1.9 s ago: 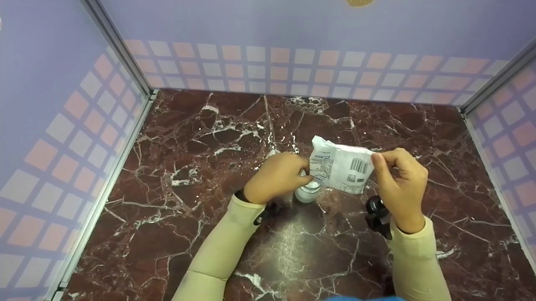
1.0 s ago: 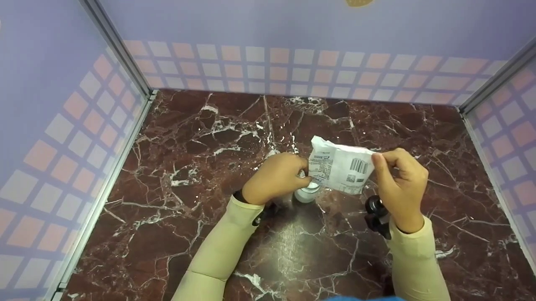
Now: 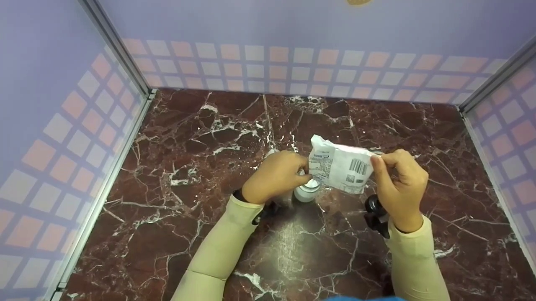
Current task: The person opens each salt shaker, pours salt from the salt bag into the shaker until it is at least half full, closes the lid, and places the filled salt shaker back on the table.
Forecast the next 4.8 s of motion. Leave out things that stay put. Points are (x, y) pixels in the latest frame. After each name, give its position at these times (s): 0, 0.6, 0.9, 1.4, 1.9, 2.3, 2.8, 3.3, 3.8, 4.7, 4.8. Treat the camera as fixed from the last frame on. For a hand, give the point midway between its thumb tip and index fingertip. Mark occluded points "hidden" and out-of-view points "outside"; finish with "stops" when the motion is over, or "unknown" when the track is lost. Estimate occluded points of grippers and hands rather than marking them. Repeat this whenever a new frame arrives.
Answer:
white plastic salt bag: (340, 166) (337, 167) (338, 167) (337, 167) (338, 166) (340, 165) (339, 165) (336, 164) (342, 162) (359, 167) (364, 166)
left hand: (308, 173) (305, 174) (306, 174) (305, 173) (304, 172) (307, 173) (304, 174) (302, 174) (307, 172) (325, 168) (331, 165)
right hand: (373, 158) (371, 160) (371, 160) (370, 161) (373, 160) (375, 157) (373, 157) (368, 153) (377, 150) (395, 168) (400, 169)

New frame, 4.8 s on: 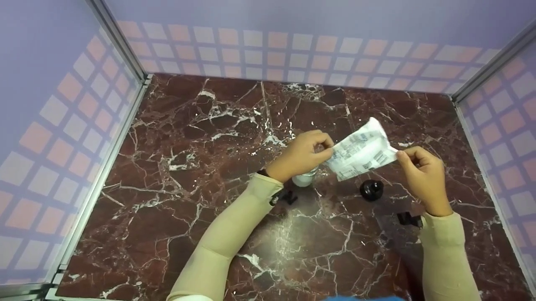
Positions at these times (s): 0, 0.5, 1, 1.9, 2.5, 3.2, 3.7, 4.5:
white plastic salt bag: (361, 150) (375, 162) (360, 209) (389, 158) (385, 160) (393, 157) (397, 157) (405, 158)
left hand: (329, 150) (357, 154) (363, 188) (302, 160) (311, 164) stops
right hand: (395, 153) (428, 152) (370, 188) (398, 144) (393, 158) (402, 151) (412, 146) (366, 181)

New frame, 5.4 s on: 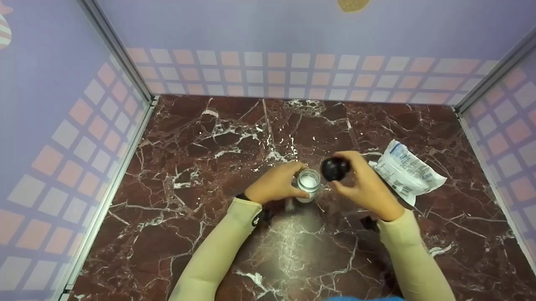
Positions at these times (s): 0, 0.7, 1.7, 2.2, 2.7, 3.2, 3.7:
black shaker lid: (334, 169) (312, 173) (309, 177) stops
right hand: (332, 166) (310, 170) (304, 174) (307, 172) (301, 176) stops

